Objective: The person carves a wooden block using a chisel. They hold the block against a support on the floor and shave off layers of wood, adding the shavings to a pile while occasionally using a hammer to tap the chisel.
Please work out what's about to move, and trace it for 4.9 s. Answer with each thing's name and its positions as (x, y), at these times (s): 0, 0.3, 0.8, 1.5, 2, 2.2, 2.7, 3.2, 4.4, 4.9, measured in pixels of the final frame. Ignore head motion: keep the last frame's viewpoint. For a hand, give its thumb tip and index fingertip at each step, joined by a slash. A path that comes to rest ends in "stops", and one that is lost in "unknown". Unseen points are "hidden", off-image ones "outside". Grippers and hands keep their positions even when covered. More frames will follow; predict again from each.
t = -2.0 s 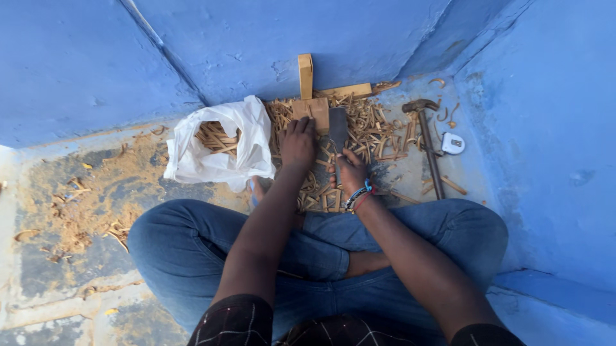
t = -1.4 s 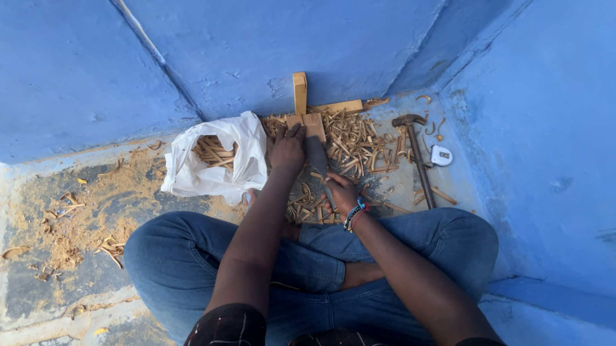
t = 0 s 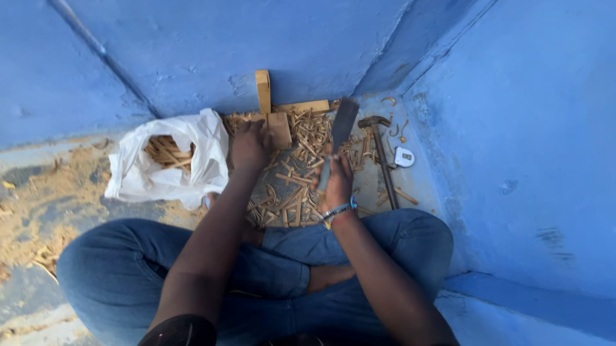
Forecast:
wide flat-bladed chisel: (336, 144) (306, 156) (293, 161) (291, 169) (311, 174) (303, 172) (308, 181) (323, 155) (343, 184) (343, 154)
thin wooden stick: (267, 122) (274, 122) (289, 120) (274, 121) hidden hidden hidden hidden hidden hidden
left hand: (265, 134)/(260, 119) (266, 142)/(255, 118) (284, 120)/(289, 114) (285, 122)/(284, 115) (276, 164)/(277, 165) (278, 175)/(281, 180) (278, 185)/(272, 176) (183, 148)/(178, 146) (317, 266)/(294, 255) (303, 197)/(301, 191)
right hand: (333, 155)/(327, 157) (306, 162)/(300, 162) (294, 170)/(293, 165) (293, 177)/(291, 172) (311, 182)/(309, 177) (303, 182)/(301, 178) (309, 188)/(305, 189) (325, 168)/(322, 166) (344, 192)/(340, 185) (343, 163)/(338, 162)

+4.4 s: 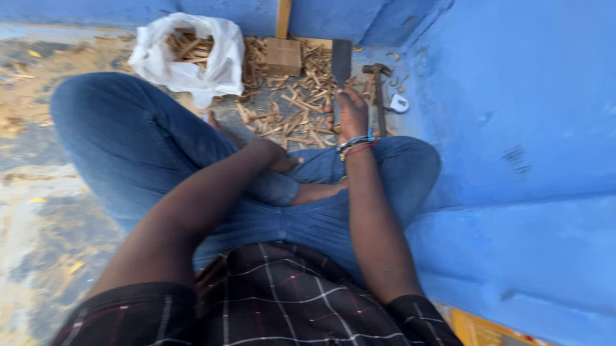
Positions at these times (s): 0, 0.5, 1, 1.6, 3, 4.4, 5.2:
wide flat-bladed chisel: (340, 84) (344, 67) (341, 77) (328, 77) (308, 83) (312, 76) (303, 71)
thin wooden stick: hidden hidden hidden (307, 75) (292, 82) (283, 53) (286, 37)
left hand: (305, 159)/(286, 156) (301, 114)/(300, 110) (315, 94)/(312, 83) (309, 64)/(306, 75) (291, 87)/(293, 80) (282, 60)/(281, 55) (283, 59)/(288, 53)
right hand: (340, 88)/(337, 87) (343, 74)/(338, 76) (339, 79)/(335, 83) (328, 81)/(323, 85) (304, 86)/(301, 90) (311, 81)/(307, 86) (301, 80)/(298, 82)

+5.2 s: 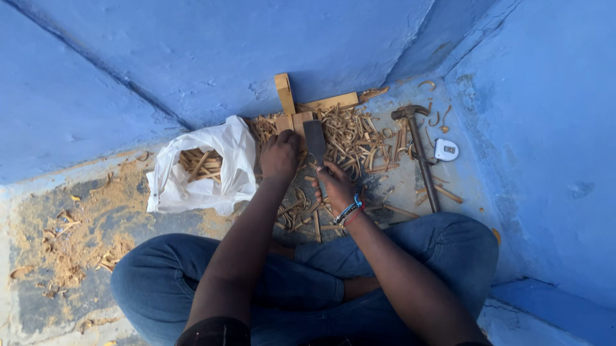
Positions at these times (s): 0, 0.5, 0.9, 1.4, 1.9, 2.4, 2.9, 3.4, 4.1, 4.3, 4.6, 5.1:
wide flat-bladed chisel: (319, 158) (320, 163) (318, 168) (322, 176) (316, 181) (317, 177) (315, 176) (309, 170) (307, 162) (307, 163) (302, 156) (304, 149)
left hand: (293, 150)/(297, 142) (293, 153)/(295, 140) (294, 148)/(296, 140) (293, 152)/(298, 137) (292, 153)/(298, 137) (294, 151)/(299, 136) (296, 151)/(300, 138) (306, 164)/(305, 142) (307, 162)/(305, 139) (306, 157)/(306, 138) stops
right hand: (318, 171)/(315, 169) (319, 176)/(316, 174) (318, 183)/(324, 166) (325, 190)/(326, 175) (321, 194)/(322, 179) (323, 191)/(322, 178) (318, 185)/(317, 171) (312, 175)/(310, 165) (310, 169)/(310, 159) (310, 169)/(309, 160) (308, 163)/(307, 156) (307, 161)/(306, 155)

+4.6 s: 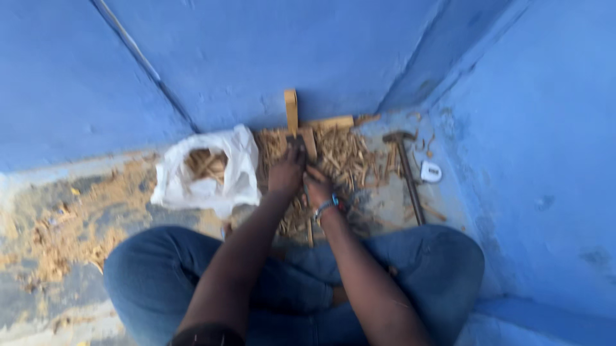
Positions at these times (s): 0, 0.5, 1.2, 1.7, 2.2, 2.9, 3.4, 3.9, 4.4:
wide flat-bladed chisel: (300, 163) (302, 157) (309, 160) (329, 158) (316, 160) (328, 161) (324, 161) (321, 161) (324, 167)
left hand: (301, 165)/(302, 147) (300, 161)/(304, 144) (298, 162)/(292, 133) (297, 161)/(295, 136) (295, 165)/(295, 138) (299, 162)/(295, 140) (303, 156)/(306, 144) stops
right hand: (305, 171)/(304, 165) (304, 169)/(303, 163) (310, 168)/(313, 158) (324, 165)/(329, 158) (314, 173)/(322, 162) (326, 176)/(331, 165) (322, 176)/(326, 166) (318, 175)/(323, 166) (318, 183)/(329, 167)

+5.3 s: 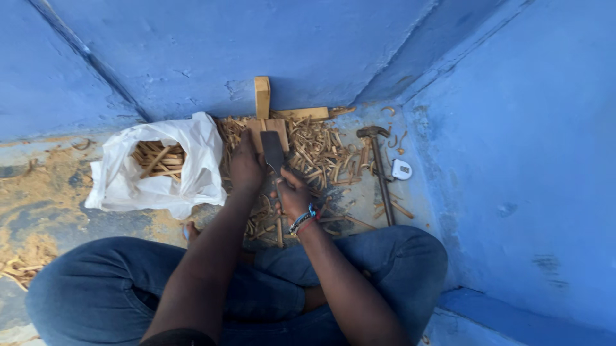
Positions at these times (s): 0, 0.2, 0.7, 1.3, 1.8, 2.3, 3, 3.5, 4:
wide flat-bladed chisel: (277, 167) (273, 161) (270, 154) (298, 169) (299, 160) (284, 168) (286, 173) (288, 174) (287, 179)
thin wooden stick: (264, 128) (264, 129) (264, 132) (264, 136) (255, 137) (247, 129) (262, 134) (267, 131) (265, 130)
left hand: (262, 154)/(244, 128) (263, 156)/(245, 130) (259, 156)/(244, 128) (262, 157)/(266, 145) (270, 156)/(262, 153) (253, 153)/(258, 138) (261, 155)/(263, 149) (265, 154)/(269, 143) (267, 160)/(268, 141)
right hand: (278, 179)/(279, 168) (275, 174)/(277, 164) (270, 162)/(272, 151) (298, 180)/(301, 169) (300, 175)/(301, 166) (286, 177)/(286, 168) (285, 186)/(288, 174) (288, 189)/(294, 171) (291, 193)/(292, 177)

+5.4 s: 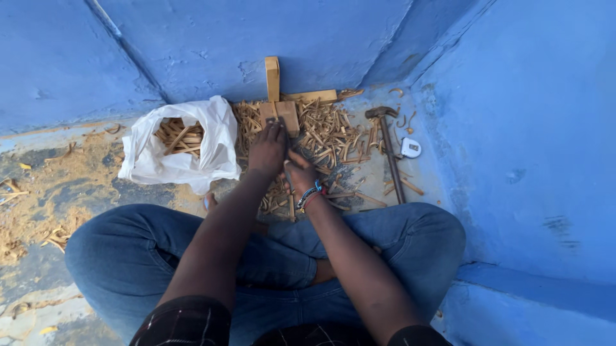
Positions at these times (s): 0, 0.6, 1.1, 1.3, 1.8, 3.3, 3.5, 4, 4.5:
wide flat-bladed chisel: (284, 148) (278, 144) (297, 135) (303, 136) (291, 154) (283, 142) (283, 140) (283, 133) (279, 128)
left hand: (280, 141)/(281, 123) (276, 141)/(278, 122) (274, 137)/(274, 123) (276, 139)/(281, 128) (277, 149)/(265, 114) (283, 142)/(283, 122) (282, 142)/(281, 120) (282, 140)/(284, 118) (280, 136)/(282, 115)
right hand: (287, 161)/(289, 149) (281, 157)/(282, 146) (295, 148)/(300, 136) (302, 150)/(309, 138) (292, 168)/(295, 155) (287, 150)/(286, 141) (286, 148)/(286, 139) stops

